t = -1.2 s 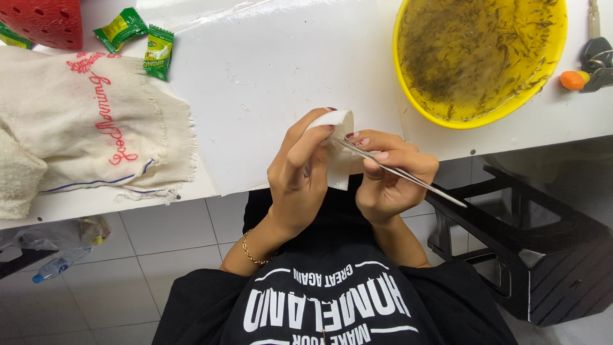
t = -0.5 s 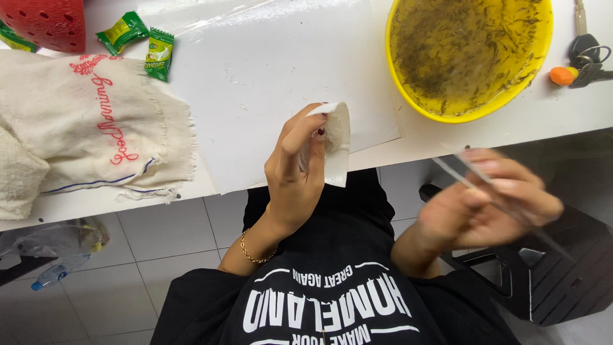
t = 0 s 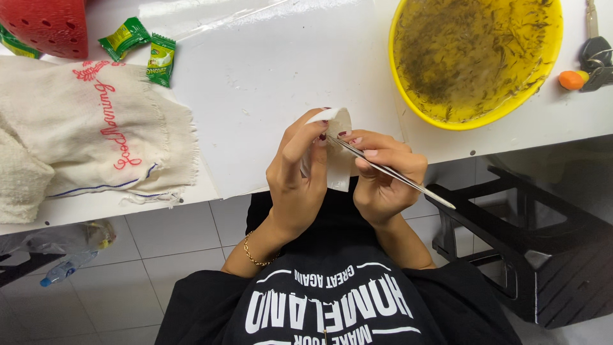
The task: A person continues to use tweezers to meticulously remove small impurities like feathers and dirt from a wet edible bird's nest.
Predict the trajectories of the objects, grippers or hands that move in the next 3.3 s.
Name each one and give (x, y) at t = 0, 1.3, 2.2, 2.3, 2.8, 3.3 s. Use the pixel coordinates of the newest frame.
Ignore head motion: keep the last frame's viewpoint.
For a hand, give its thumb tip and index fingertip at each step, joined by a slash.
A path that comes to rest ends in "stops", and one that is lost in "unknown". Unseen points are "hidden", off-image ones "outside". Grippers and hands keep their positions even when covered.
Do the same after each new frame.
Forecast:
metal tweezers: (391, 172) (391, 171) (401, 170) (417, 166) (560, 207) (399, 170)
left hand: (320, 140)/(323, 126) (321, 142)/(324, 128) (320, 141)/(326, 129) (319, 140)/(322, 128) (318, 146)/(311, 128) (317, 147)/(310, 135)
right hand: (361, 160)/(371, 157) (361, 156)/(372, 153) (371, 160)/(380, 156) (385, 158)/(392, 153) (538, 183)/(553, 180) (366, 159)/(375, 155)

